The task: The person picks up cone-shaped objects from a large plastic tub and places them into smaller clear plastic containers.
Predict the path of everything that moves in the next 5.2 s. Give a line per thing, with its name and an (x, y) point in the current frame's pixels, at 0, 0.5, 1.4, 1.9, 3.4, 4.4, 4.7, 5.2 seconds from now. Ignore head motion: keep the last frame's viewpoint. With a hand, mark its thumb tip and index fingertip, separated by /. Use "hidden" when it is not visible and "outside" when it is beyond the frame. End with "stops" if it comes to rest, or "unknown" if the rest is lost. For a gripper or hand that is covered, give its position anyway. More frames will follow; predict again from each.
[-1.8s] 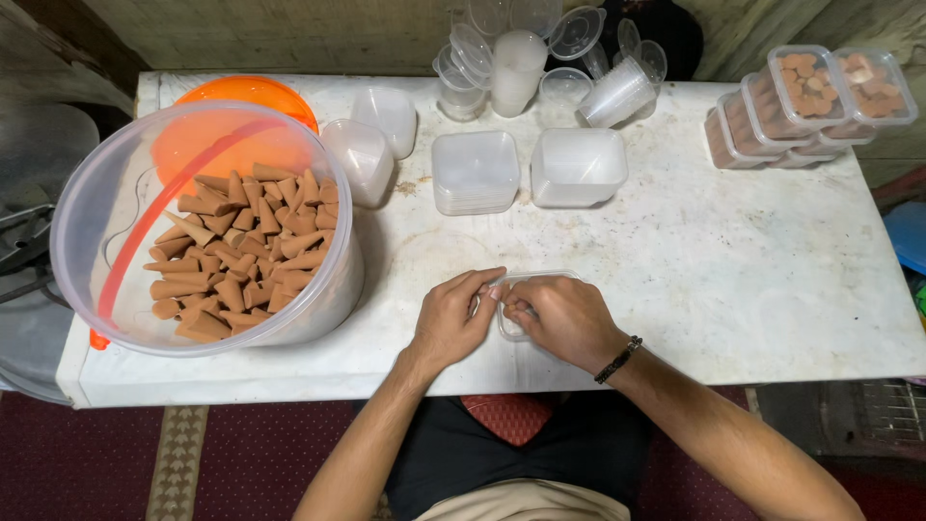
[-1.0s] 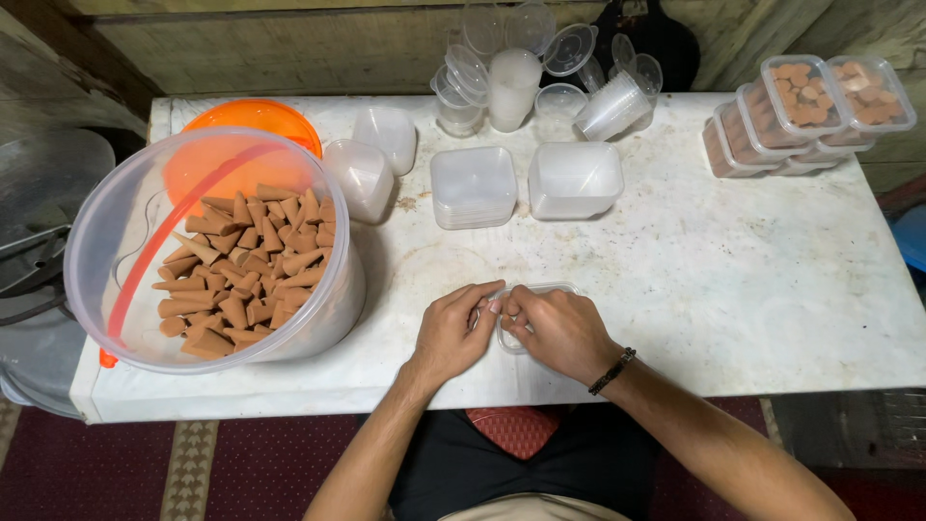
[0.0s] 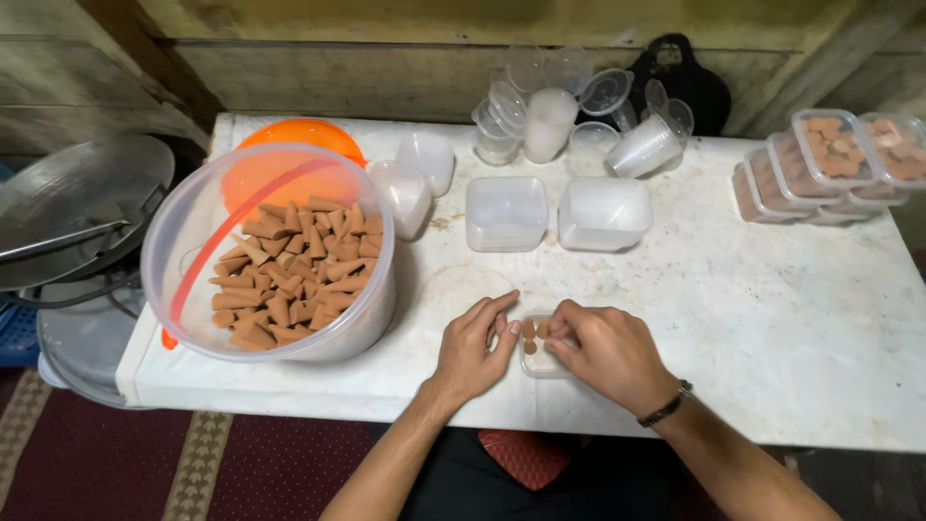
brown incense cone: hidden hidden hidden hidden hidden (465, 246) (593, 316) (546, 348)
left hand: (515, 321)/(520, 296) (327, 351)/(317, 298) (274, 310)/(271, 300) (215, 286)/(232, 274) (261, 264)/(258, 256) (396, 287)/(390, 233) (517, 309)/(526, 289) (520, 317)/(533, 303)
right hand: (559, 347)/(559, 336) (417, 268)/(424, 255) (304, 221)/(280, 205) (305, 222)/(281, 197) (303, 230)/(282, 208) (485, 249)/(479, 242) (606, 320)/(601, 310) (550, 349)/(553, 354)

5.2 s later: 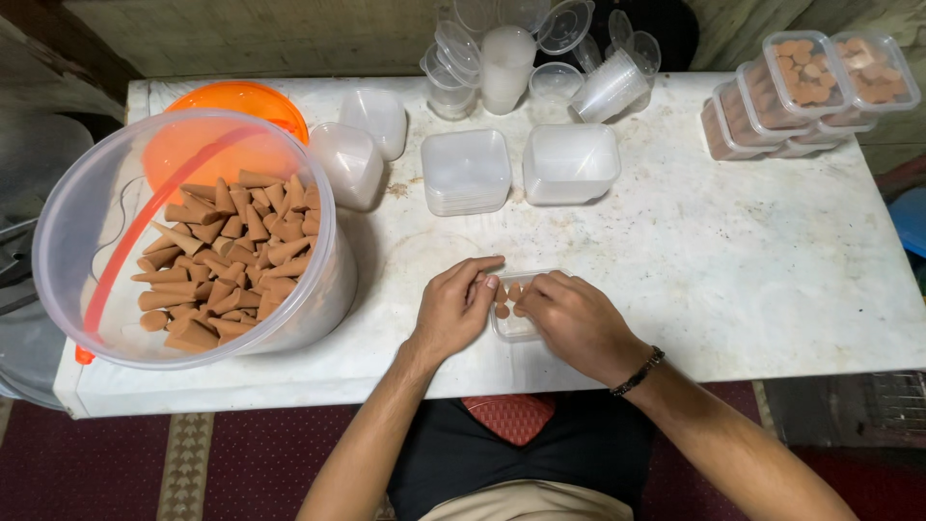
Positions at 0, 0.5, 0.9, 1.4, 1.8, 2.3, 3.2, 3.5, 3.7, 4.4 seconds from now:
left hand: (490, 279)/(502, 263) (490, 279)/(502, 264) (491, 279)/(503, 264) (491, 279)/(503, 264) (489, 277)/(500, 262) (352, 358)/(365, 316) (221, 256)/(224, 245) (216, 255)/(216, 241) (202, 255)/(199, 241) (402, 284)/(388, 269)
right hand: (524, 308)/(527, 313) (519, 309)/(523, 314) (521, 306)/(522, 308) (521, 307)/(523, 310) (538, 307)/(535, 303) (413, 264)/(404, 253) (217, 182)/(174, 144) (223, 184)/(174, 144) (223, 183)/(174, 143) (492, 238)/(487, 205)

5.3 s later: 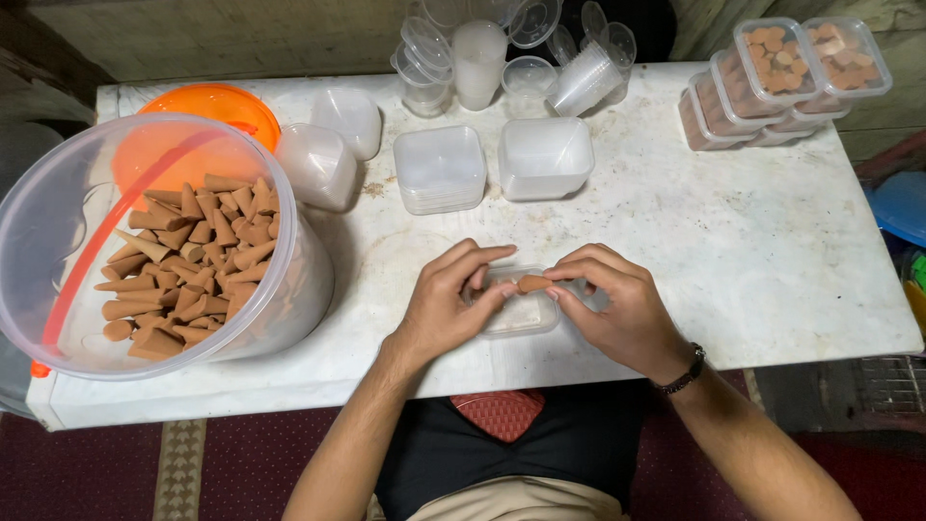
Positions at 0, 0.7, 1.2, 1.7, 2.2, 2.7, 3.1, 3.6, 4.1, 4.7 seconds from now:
brown incense cone: (534, 282) (512, 303) stops
left hand: (515, 288)/(515, 255) (478, 271)/(489, 267) (479, 272)/(489, 268) (479, 272)/(489, 268) (480, 272)/(490, 267) (480, 271)/(490, 267) (481, 273)/(489, 267) (480, 272)/(490, 267) (481, 271)/(491, 267) (474, 266)/(481, 259)
right hand: (554, 286)/(545, 278) (524, 308)/(523, 307) (520, 304)/(518, 305) (526, 308)/(521, 303) (524, 307)/(522, 306) (527, 309)/(522, 303) (526, 307)/(522, 304) (526, 308)/(522, 303) (522, 307)/(525, 306) (525, 307)/(522, 297)

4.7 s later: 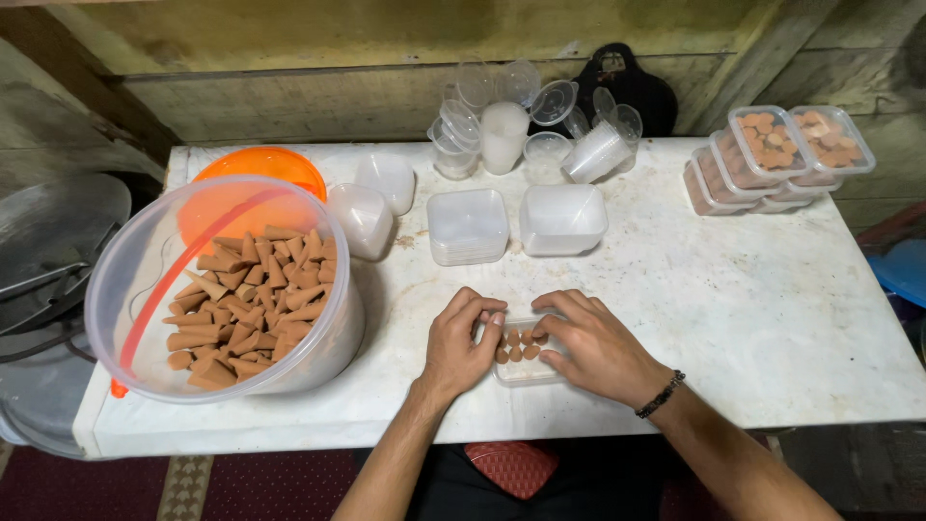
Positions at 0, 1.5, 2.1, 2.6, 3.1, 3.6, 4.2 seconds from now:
left hand: (498, 315)/(505, 308) (299, 260)/(289, 261) (261, 264)/(264, 264) (223, 295)/(236, 291) (264, 274)/(264, 277) (295, 285)/(297, 270) (230, 265)/(233, 253)
right hand: (546, 355)/(542, 345) (289, 196)/(257, 168) (282, 204)/(248, 178) (271, 216)/(233, 195) (277, 215)/(237, 195) (277, 214)/(238, 192) (294, 209)/(261, 196)

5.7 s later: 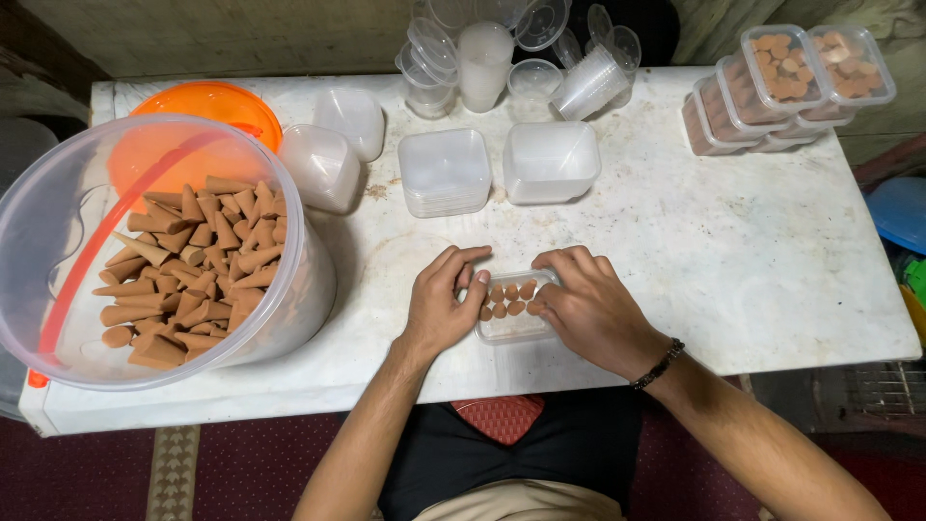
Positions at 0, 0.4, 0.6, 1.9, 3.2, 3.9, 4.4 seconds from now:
left hand: (483, 273)/(490, 253) (484, 275)/(493, 258) (484, 275)/(493, 259) (483, 274)/(490, 258) (152, 296)/(165, 283) (199, 305)/(193, 294) (227, 294)/(220, 267)
right hand: (549, 309)/(547, 310) (544, 311)/(542, 308) (544, 312)/(543, 310) (551, 311)/(543, 296) (187, 193)/(118, 195) (191, 191)/(127, 190) (195, 191)/(129, 188)

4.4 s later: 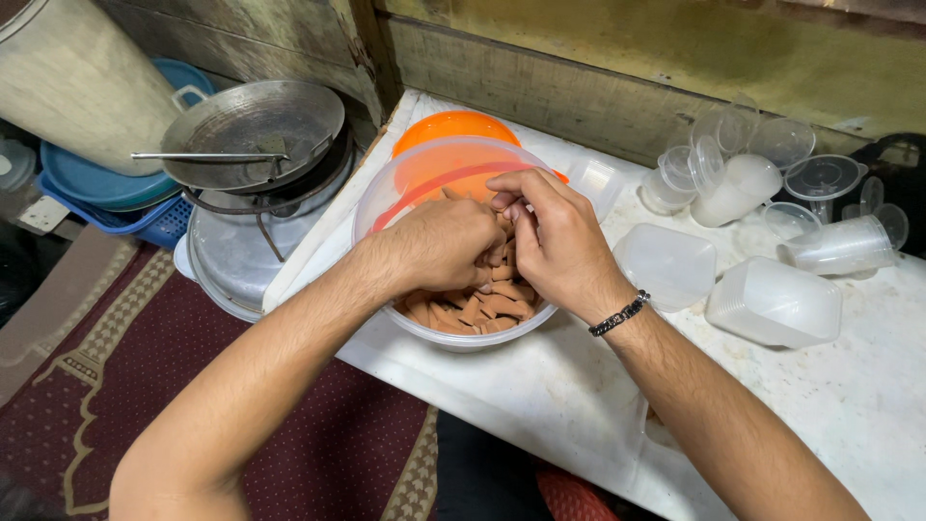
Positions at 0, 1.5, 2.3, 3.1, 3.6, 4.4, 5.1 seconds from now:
brown incense cone: hidden (728, 429) (707, 432) (667, 431) (665, 432) (689, 447) hidden
left hand: (483, 290)/(483, 266) (687, 424)/(684, 403) (669, 384)/(679, 370) (662, 383)/(676, 379) (662, 383)/(675, 379) (657, 389)/(676, 368) (489, 237)/(484, 227)
right hand: (522, 209)/(489, 190) (762, 434)/(748, 411) (716, 439)/(707, 434) (670, 438)/(667, 434) (675, 440)/(668, 431) (691, 372)/(675, 356) (558, 167)/(539, 128)

